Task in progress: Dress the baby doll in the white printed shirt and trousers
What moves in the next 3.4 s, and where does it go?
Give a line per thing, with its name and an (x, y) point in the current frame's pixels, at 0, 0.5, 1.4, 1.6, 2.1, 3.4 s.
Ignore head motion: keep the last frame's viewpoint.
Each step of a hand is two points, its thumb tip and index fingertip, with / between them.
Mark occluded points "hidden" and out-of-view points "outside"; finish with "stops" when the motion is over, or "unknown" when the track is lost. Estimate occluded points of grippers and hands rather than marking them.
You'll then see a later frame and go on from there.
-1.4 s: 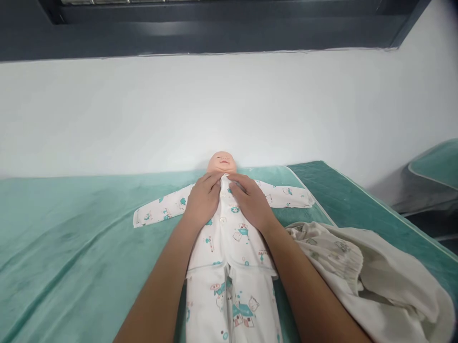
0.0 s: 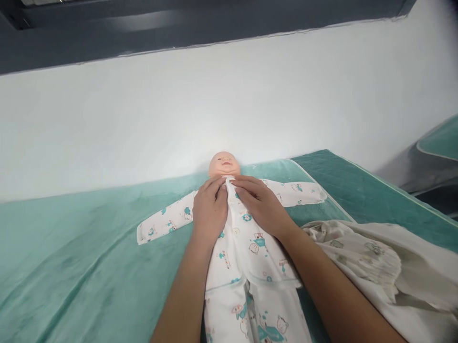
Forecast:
white printed baby shirt: (236, 236) (235, 241) (238, 246) (237, 245) (235, 253) (252, 279)
left hand: (224, 186)/(232, 177) (223, 187)/(233, 179) (223, 190)/(231, 181) (223, 190)/(233, 184) (219, 196)/(232, 185) (228, 206)/(232, 206)
right hand: (238, 189)/(228, 184) (239, 191)/(230, 187) (240, 193)/(230, 182) (238, 194)/(229, 183) (237, 196)/(231, 188) (248, 215)/(244, 201)

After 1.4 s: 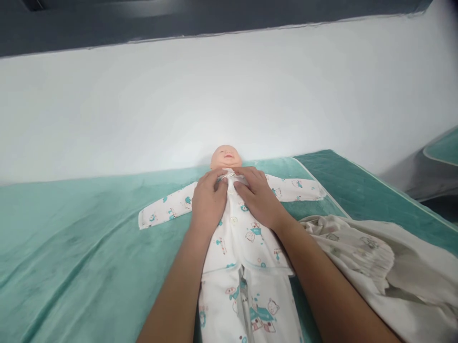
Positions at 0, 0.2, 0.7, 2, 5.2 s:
white printed baby shirt: (233, 224) (233, 224) (235, 225) (236, 223) (242, 201)
left hand: (223, 180)/(231, 173) (223, 180)/(233, 175) (218, 186)/(232, 176) (227, 195)/(231, 196) (229, 193)/(238, 199)
right hand: (239, 184)/(230, 173) (238, 184)/(229, 174) (236, 187)/(231, 178) (245, 204)/(242, 191) (268, 276)/(259, 286)

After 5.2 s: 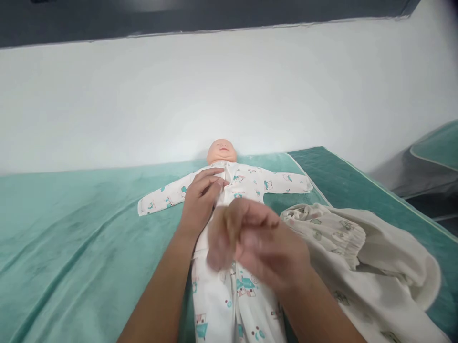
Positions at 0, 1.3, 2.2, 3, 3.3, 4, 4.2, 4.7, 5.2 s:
white printed baby shirt: (233, 189) (225, 211) (229, 211) (267, 208) (271, 210) (265, 193) (261, 193) (268, 219) (190, 214)
left hand: (220, 181)/(229, 187) (229, 207)/(230, 208) (232, 201)/(238, 208) (193, 170)/(192, 181) (214, 178)/(207, 176) (166, 192)/(170, 179) (182, 180)/(184, 167) (194, 182)/(199, 171) (177, 185)/(182, 179)
right hand: (239, 232)/(234, 242) (237, 195)/(232, 188) (239, 193)/(235, 184) (280, 174)/(276, 184) (273, 177)/(275, 190) (278, 181)/(280, 174) (269, 175)/(266, 164) (246, 170)/(239, 166) (237, 165)/(234, 150)

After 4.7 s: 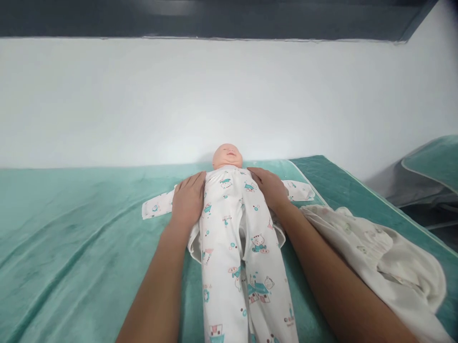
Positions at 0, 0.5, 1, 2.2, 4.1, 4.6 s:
white printed baby shirt: (275, 225) (195, 218) (194, 224) (198, 230) (275, 215) (268, 211)
baby doll: (236, 208) (236, 208) (234, 202) (247, 202) (226, 193) (221, 196)
left hand: (202, 185)/(206, 174) (184, 187)/(187, 182) (183, 188)/(186, 188) (175, 201)/(182, 204) (266, 190)/(268, 189) (249, 176)/(253, 174)
right hand: (253, 175)/(245, 171) (246, 170)/(242, 155) (195, 201)/(197, 196) (210, 183)/(214, 183) (274, 178)/(270, 175) (282, 179)/(276, 172)

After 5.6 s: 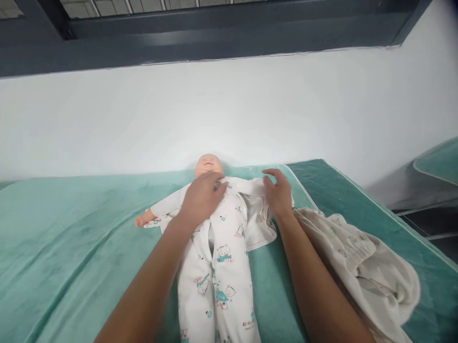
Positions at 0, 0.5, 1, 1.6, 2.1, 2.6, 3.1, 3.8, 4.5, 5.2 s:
white printed baby shirt: (259, 217) (259, 231) stops
white printed baby trousers: (216, 262) (216, 269) (214, 275) (217, 297) (218, 316) (221, 331) (220, 337) (218, 309) (218, 341) outside
left hand: (226, 183)/(228, 180) (211, 194)/(207, 193) (203, 195)/(197, 207) (193, 193)/(186, 210) (181, 235)/(172, 259) (195, 291)/(184, 259) (201, 291)/(186, 258) (199, 282)/(196, 274) (196, 319)/(194, 306) outside
right hand: (267, 178)/(264, 173) (218, 196)/(222, 188) (222, 192)/(241, 205) (236, 227)/(249, 228) (239, 241)/(252, 251) (239, 266)/(243, 259) (234, 314)/(247, 306) (231, 284)/(243, 271) (240, 336)/outside (237, 337)/(245, 309)

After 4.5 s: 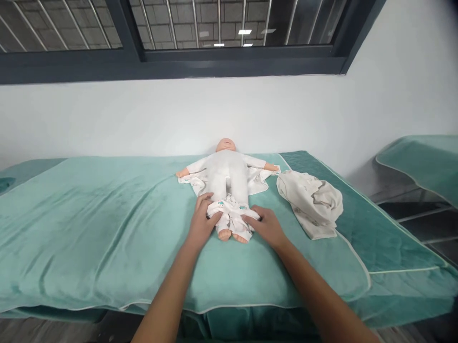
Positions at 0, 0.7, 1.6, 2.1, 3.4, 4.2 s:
white printed baby trousers: (232, 217) (230, 219) (236, 234) (236, 268) (247, 312) (243, 228)
left hand: (219, 211)/(218, 207) (233, 246)/(218, 220) (228, 240)/(224, 218) (202, 273)/(206, 262) (182, 191)/(136, 208) (244, 241)/(242, 216)
right hand: (243, 214)/(255, 221) (241, 219)/(246, 212) (242, 239)/(254, 237) (272, 278)/(275, 260) (344, 204)/(423, 210) (270, 111)/(280, 118)

